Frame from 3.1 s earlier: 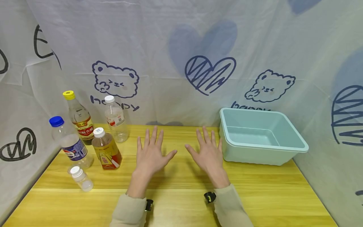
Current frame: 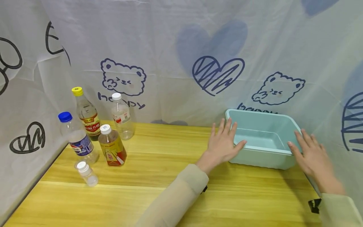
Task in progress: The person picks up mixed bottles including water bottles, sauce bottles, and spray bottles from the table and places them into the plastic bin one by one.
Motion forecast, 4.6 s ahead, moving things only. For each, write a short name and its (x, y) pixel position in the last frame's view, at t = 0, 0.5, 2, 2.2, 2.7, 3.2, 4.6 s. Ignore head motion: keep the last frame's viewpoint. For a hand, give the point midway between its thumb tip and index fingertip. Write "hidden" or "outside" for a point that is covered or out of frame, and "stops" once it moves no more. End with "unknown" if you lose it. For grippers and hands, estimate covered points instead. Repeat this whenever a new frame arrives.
light blue plastic bin: (265, 139) (265, 140) (256, 142) (251, 143) (235, 145) (221, 147) (193, 157)
left hand: (236, 130) (237, 131) (227, 135) (221, 136) (204, 140) unknown
right hand: (287, 135) (289, 135) (282, 139) (278, 139) (264, 144) (250, 147) (227, 155)

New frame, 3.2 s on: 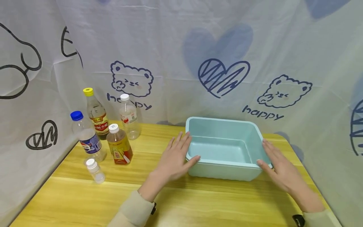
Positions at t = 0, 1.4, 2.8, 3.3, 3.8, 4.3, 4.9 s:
light blue plastic bin: (226, 149) (197, 157) stops
tea bottle with yellow and red label: (120, 146) (120, 146) (120, 146) (120, 146) (121, 145) (122, 144) (124, 138)
right hand: (255, 149) (231, 157) stops

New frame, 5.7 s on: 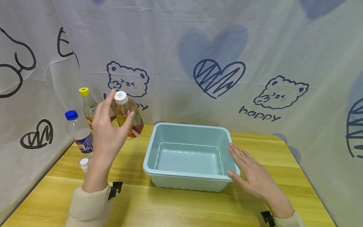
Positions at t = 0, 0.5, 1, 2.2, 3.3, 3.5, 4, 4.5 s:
tea bottle with yellow and red label: (129, 116) (145, 108) (171, 110) (215, 140) (213, 149) stops
left hand: (126, 103) (143, 94) (172, 96) (217, 127) (213, 136) (215, 136) (217, 130) (211, 116)

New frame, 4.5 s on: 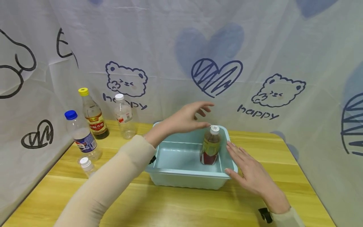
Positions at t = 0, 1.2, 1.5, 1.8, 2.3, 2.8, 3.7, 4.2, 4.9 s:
small clear bottle with white cap: (89, 169) (89, 169) (89, 169) (89, 169) (89, 169) (89, 169) (88, 171) (88, 172) (100, 157)
left hand: (209, 115) (154, 118) (137, 124) (122, 131) (100, 140) (91, 149) (92, 157) (92, 157) (104, 143)

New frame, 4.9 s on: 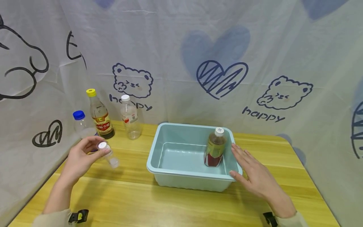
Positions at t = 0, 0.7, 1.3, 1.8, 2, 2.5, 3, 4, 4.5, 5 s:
small clear bottle with white cap: (109, 155) (128, 143) (141, 133) (157, 129) (165, 130) (182, 134) (191, 141) (197, 151) (197, 154) (198, 154)
left hand: (110, 143) (128, 131) (141, 121) (158, 119) (166, 120) (185, 125) (194, 134) (197, 140) (196, 143) (198, 143)

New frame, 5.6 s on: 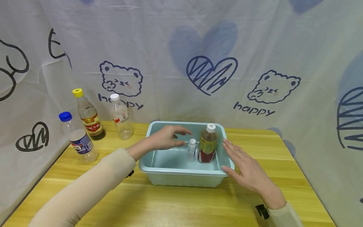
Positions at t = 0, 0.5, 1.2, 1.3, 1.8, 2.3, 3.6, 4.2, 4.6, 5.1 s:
clear water bottle with red and white label: (120, 117) (120, 117) (120, 117) (120, 117) (120, 117) (120, 117) (118, 110) (117, 100) (116, 94) (119, 85)
left hand: (187, 137) (176, 130) (145, 113) (140, 111) (122, 107) (118, 107) (117, 108) (114, 101) (113, 97) (118, 96)

